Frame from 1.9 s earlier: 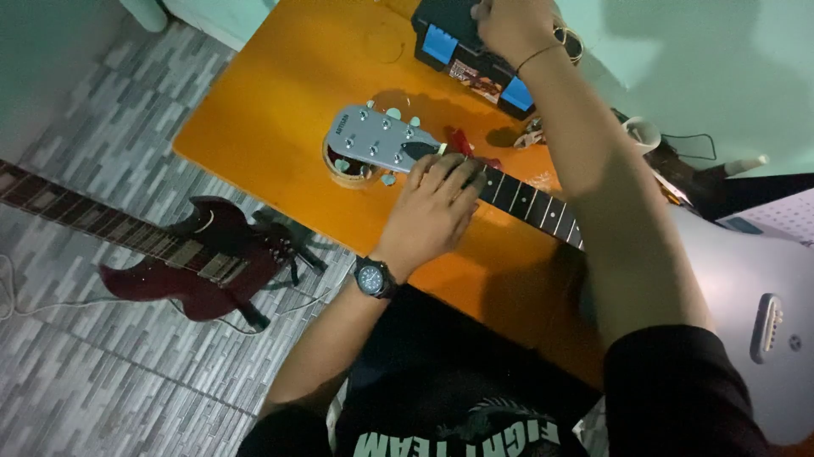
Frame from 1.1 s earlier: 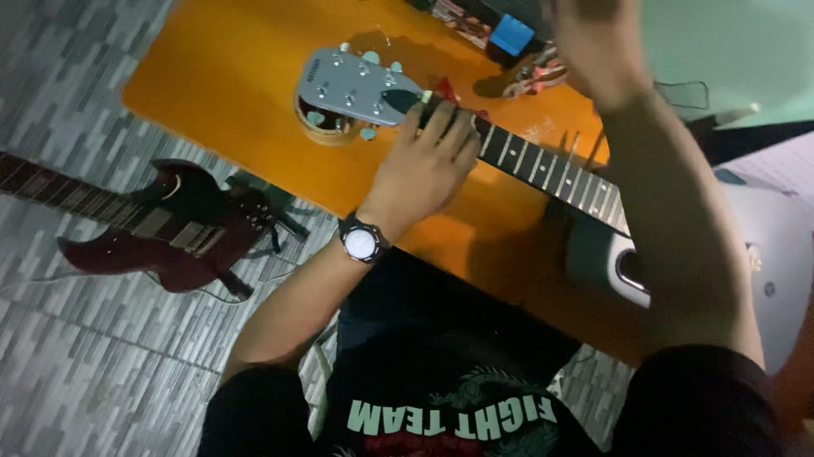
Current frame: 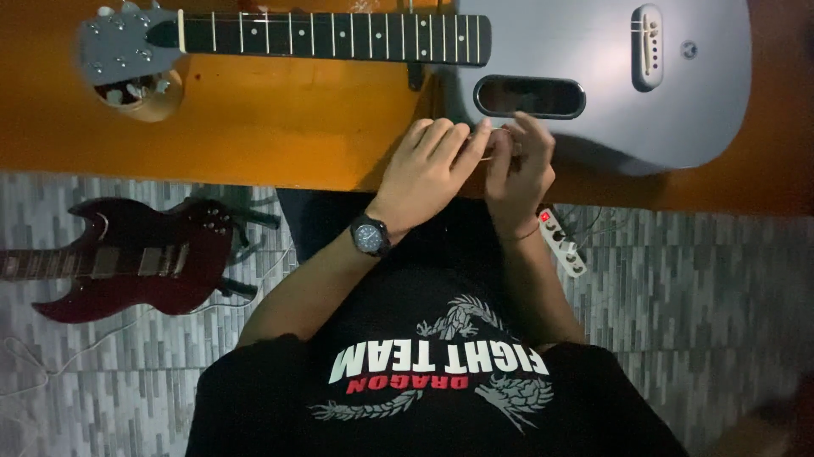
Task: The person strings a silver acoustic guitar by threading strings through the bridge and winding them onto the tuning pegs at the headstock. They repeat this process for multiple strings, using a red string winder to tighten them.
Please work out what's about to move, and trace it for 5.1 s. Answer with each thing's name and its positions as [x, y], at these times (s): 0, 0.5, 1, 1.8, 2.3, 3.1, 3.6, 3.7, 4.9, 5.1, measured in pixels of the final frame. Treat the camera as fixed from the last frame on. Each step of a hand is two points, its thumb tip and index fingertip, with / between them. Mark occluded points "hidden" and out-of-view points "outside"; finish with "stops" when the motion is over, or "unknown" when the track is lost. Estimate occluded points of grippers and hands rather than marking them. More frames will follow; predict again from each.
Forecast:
bronze guitar string: [493, 142] [480, 159] [481, 168] [457, 213] [478, 199] [462, 195] [489, 183] [488, 179] [493, 143] [485, 147]
left hand: [471, 144]/[489, 127] [464, 148]/[471, 138] [463, 157]/[469, 149] [441, 201]/[452, 207] [435, 195]/[446, 197] [453, 183]/[460, 173] [445, 189]/[448, 175] [444, 190]/[447, 182] [453, 155]/[456, 135] [460, 159]/[466, 134]
right hand: [499, 135]/[519, 115] [497, 136]/[493, 128] [504, 146]/[505, 136] [466, 182]/[462, 176] [503, 169]/[500, 157] [473, 184]/[473, 176] [521, 157]/[519, 144] [521, 155]/[516, 144] [511, 138]/[515, 132] [500, 133]/[501, 130]

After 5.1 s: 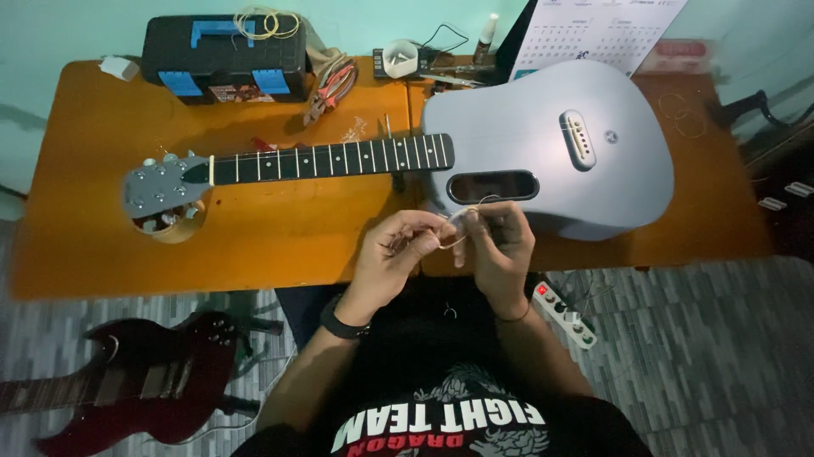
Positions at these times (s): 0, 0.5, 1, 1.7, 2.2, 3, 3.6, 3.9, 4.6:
bronze guitar string: [460, 225] [463, 216] [442, 214] [455, 191] [498, 201] [524, 192] [512, 173] [490, 183] [472, 191]
left hand: [440, 236]/[442, 216] [435, 225]/[444, 223] [431, 201]/[407, 191] [438, 198]/[447, 207] [482, 192]/[478, 212] [510, 178]/[500, 197] [489, 159]/[487, 180] [484, 170]/[484, 189] [412, 175]/[429, 177]
right hand: [472, 213]/[471, 210] [480, 202]/[480, 199] [466, 213]/[463, 207] [475, 200]/[468, 195] [503, 209]/[501, 205] [513, 213]/[506, 202] [509, 200]/[539, 177] [505, 204]/[525, 197] [558, 182]/[576, 161]

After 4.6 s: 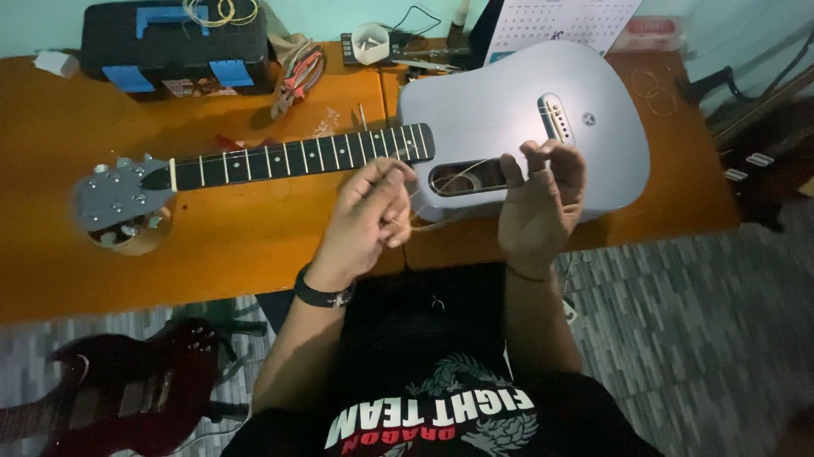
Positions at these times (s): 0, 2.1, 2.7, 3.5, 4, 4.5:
bronze guitar string: [458, 184] [390, 251] [355, 217] [193, 80] [234, 89] [454, 34]
small white bridge pin: hidden hidden hidden hidden [376, 13] [559, 53]
left hand: [395, 171]/[413, 171] [131, 186]/[137, 173] [401, 53]/[396, 69] [293, 38]/[310, 41] [307, 61]/[322, 49] [467, 75]/[481, 75]
right hand: [544, 170]/[561, 147] [641, 172]/[651, 148] [446, 64]/[454, 48] [366, 29]/[375, 42] [373, 14]/[384, 21] [556, 64]/[555, 51]

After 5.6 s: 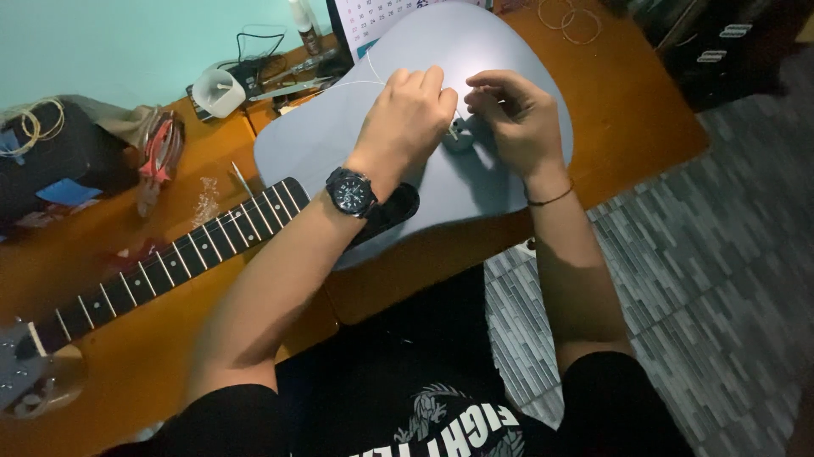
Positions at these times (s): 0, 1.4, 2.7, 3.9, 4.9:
bronze guitar string: [371, 81] [368, 87] [337, 100] outside outside
small white bridge pin: [469, 89] [459, 96] [444, 107] hidden hidden
left hand: [419, 98]/[431, 116] [424, 90]/[447, 90] [395, 110]/[418, 112] outside outside
right hand: [470, 97]/[468, 87] [467, 98]/[452, 99] [450, 108]/[455, 120] outside outside

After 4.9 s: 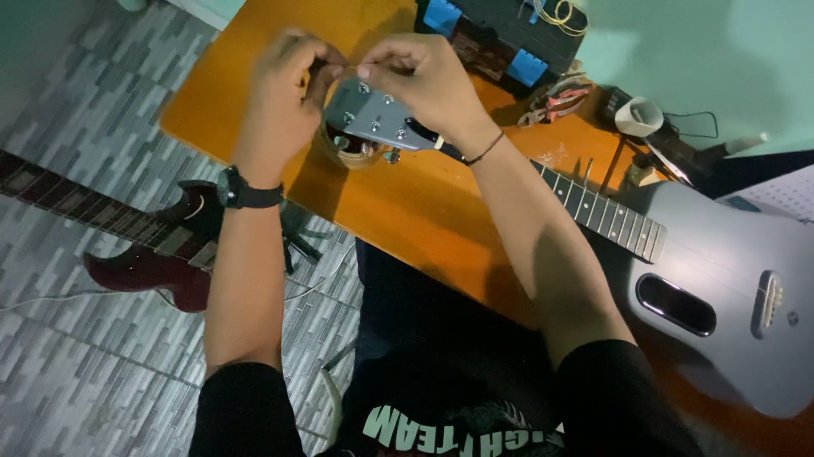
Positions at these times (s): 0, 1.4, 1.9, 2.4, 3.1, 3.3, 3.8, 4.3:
bronze guitar string: [351, 69] [370, 84] [356, 76] [373, 85] [401, 102] [412, 108] [410, 105] [367, 86]
left hand: [335, 70]/[336, 67] [354, 87]/[362, 80] [344, 67]/[339, 71] [347, 55]/[351, 62] [351, 47]/[353, 58] [352, 50]/[350, 60] stops
right hand: [361, 69]/[360, 80] [379, 82]/[386, 87] [376, 86]/[375, 94] [398, 105]/[385, 107] [441, 121]/[421, 107] [467, 137]/[463, 134] [462, 127]/[451, 127] [387, 95]/[379, 93]

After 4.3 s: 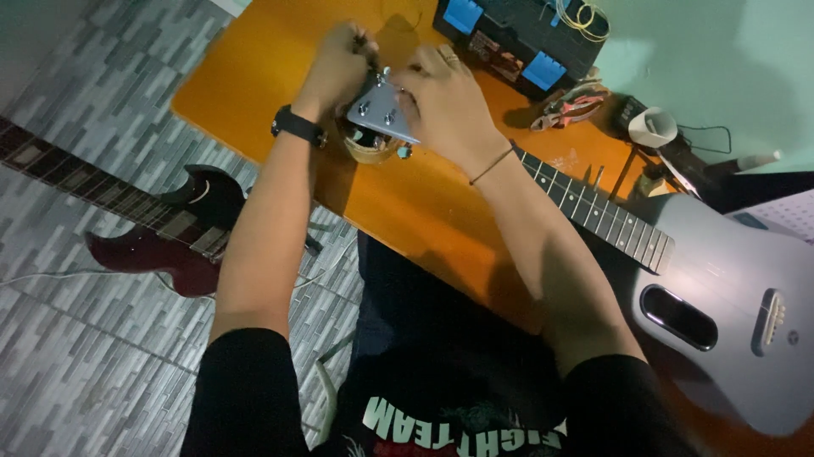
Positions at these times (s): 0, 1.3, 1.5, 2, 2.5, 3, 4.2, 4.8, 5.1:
bronze guitar string: [385, 79] [379, 61] [381, 73] [394, 66] [436, 104] [433, 107] [479, 137] [476, 135] [473, 132]
left hand: [368, 47]/[369, 49] [366, 49]/[365, 50] [374, 72]/[373, 75] [389, 66]/[381, 73] [381, 74]/[389, 70] [376, 72]/[377, 70] [391, 61]/[390, 70] [382, 59]/[382, 67] [376, 62]/[378, 67]
right hand: [405, 89]/[398, 87] [384, 56]/[395, 69] [379, 60]/[392, 71] [388, 39]/[390, 44] [524, 86]/[517, 92] [485, 129]/[479, 142] [361, 168]/[390, 131] [459, 224]/[462, 192] [570, 114]/[556, 111]

